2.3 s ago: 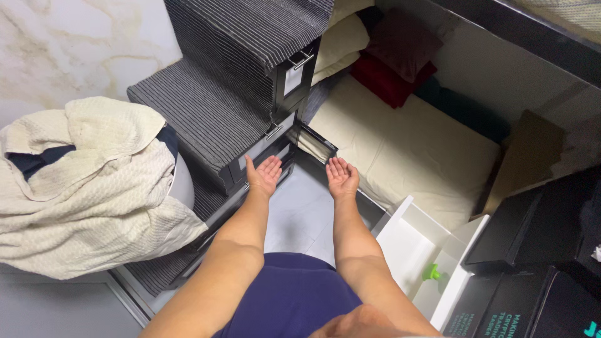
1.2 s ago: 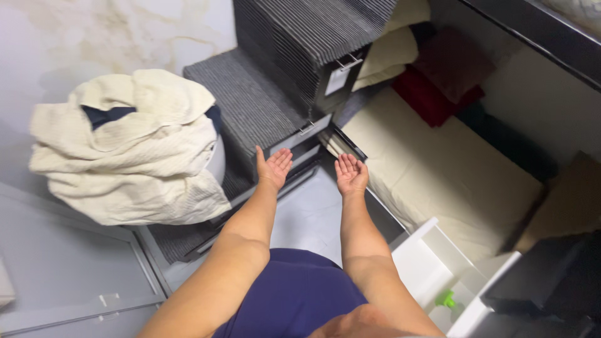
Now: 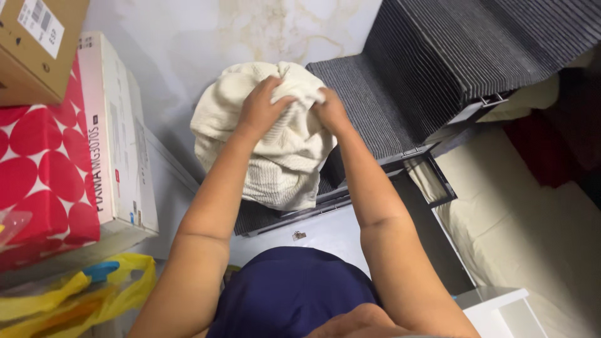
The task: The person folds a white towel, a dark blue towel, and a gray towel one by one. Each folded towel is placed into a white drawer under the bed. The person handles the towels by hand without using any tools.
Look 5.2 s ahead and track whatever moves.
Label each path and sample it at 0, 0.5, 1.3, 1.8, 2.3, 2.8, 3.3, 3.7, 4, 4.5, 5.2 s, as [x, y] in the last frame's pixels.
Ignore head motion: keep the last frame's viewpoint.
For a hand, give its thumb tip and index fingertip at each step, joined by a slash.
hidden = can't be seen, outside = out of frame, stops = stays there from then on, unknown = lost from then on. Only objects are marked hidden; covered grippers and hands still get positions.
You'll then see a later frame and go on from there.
white towel: [268, 136] [443, 109] [454, 165] [420, 158] [390, 158] [382, 157] [418, 201] [411, 205] [428, 216] [362, 226] [389, 219]
left hand: [294, 99]/[280, 83] [350, 145]/[341, 84] [400, 74]/[411, 66] [383, 69]/[384, 66] [324, 42]/[329, 32] [272, 48]/[270, 44] [346, 105]/[348, 101] [418, 162]/[421, 158] [383, 189]/[391, 186] [419, 143]/[423, 147] [411, 168]/[400, 172]
right hand: [312, 102]/[315, 88] [589, 57]/[578, 34] [539, 169]/[544, 158] [545, 181]/[541, 169] [534, 217]/[535, 211] [556, 206]/[559, 198] outside [444, 182]/[446, 176] [474, 186]/[475, 180] [390, 268]/[383, 237] [406, 213]/[408, 208]

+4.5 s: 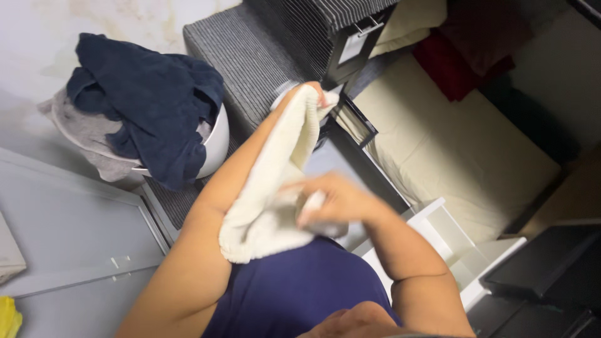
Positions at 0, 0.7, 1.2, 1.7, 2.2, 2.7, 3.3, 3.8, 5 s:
white towel: [277, 183] [298, 169] [304, 153] [318, 135] [411, 110] [375, 137] [357, 171] [356, 136] [308, 124]
left hand: [317, 86]/[322, 89] [297, 112]/[291, 119] [270, 89]/[269, 99] [269, 120]/[270, 118] [286, 162]/[286, 144] [282, 75]/[274, 54] [264, 150]/[247, 139] [232, 66]/[222, 65] [174, 44]/[169, 42]
right hand: [307, 215]/[295, 188] [319, 158]/[321, 153] [349, 137]/[352, 132] [374, 87]/[384, 80] [560, 18]/[578, 16] [567, 126]/[571, 125] [566, 110]/[546, 117] [550, 99]/[534, 111] [475, 108]/[481, 95]

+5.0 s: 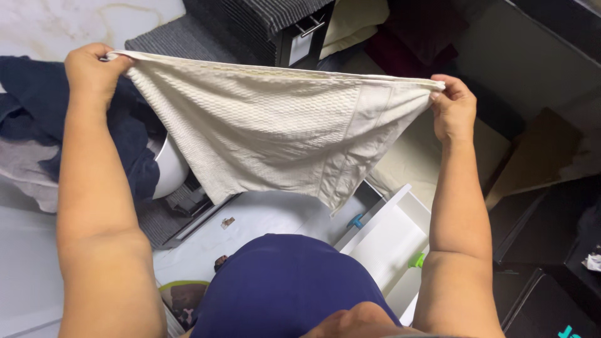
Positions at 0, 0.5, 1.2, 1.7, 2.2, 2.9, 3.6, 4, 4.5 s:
white towel: [277, 127] [294, 133] [311, 100] [321, 134] [293, 110] [310, 116] [339, 125] [343, 117] [334, 154]
left hand: [129, 64]/[124, 63] [164, 99]/[163, 84] [109, 10]/[114, 12] outside [312, 3]/[322, 22] [317, 10]/[312, 22] [294, 41]/[291, 55] [302, 47]/[295, 61] [300, 115]/[304, 109]
right hand: [432, 91]/[435, 78] [448, 86]/[450, 79] [536, 77]/[552, 76] [370, 4]/outside [333, 19]/[339, 5] [330, 176]/[342, 157] [411, 124]/[419, 118] [409, 131]/[425, 125] [396, 171]/[400, 159]

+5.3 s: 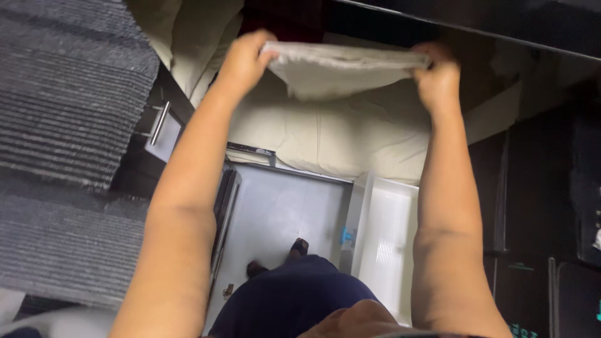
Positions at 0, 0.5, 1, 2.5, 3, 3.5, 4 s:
white towel: [343, 68] [317, 91] [304, 107] [314, 96] [317, 94] [319, 101] [311, 96]
left hand: [275, 53]/[272, 41] [286, 132]/[285, 127] [276, 149]/[276, 146] [291, 81]/[281, 68] [286, 106]/[287, 86] [284, 112]/[287, 97] [296, 73]/[285, 69]
right hand: [408, 70]/[416, 53] [350, 143]/[348, 134] [333, 159]/[331, 153] [342, 95]/[351, 91] [339, 122]/[347, 111] [350, 127]/[360, 121] [343, 80]/[352, 79]

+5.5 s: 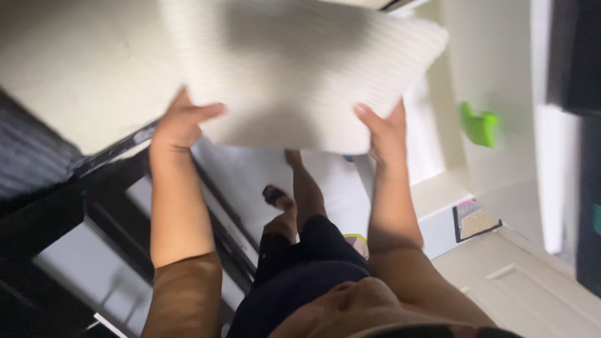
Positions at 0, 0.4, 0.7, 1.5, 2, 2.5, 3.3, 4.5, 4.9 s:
white towel: [300, 75] [406, 110] [408, 107] [416, 82] [396, 87] [397, 95] [407, 104] [397, 76] outside
left hand: [222, 106]/[211, 76] [381, 84]/[370, 70] [371, 100]/[370, 71] [391, 105]/[367, 72] [366, 78]/[341, 42] [357, 76]/[334, 60] [371, 113]/[364, 78] [366, 129]/[375, 97] [362, 202]/[356, 163]
right hand: [358, 110]/[371, 82] [416, 141]/[410, 136] [418, 138]/[429, 139] [431, 120]/[437, 122] [409, 125]/[414, 123] [398, 139]/[405, 136] [422, 125]/[427, 123] [390, 59]/[415, 50] [352, 151]/[365, 129]

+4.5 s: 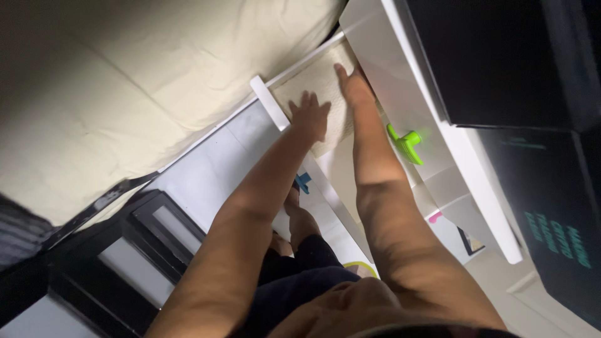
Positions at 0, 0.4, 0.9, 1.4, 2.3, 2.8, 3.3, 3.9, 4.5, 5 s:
white towel: [315, 94] outside outside outside outside outside outside outside hidden hidden
left hand: [321, 137]/[327, 104] [313, 218]/[304, 178] outside outside outside outside outside outside outside outside
right hand: [336, 65]/[361, 53] [302, 165]/[313, 141] [244, 334]/[241, 301] outside unknown

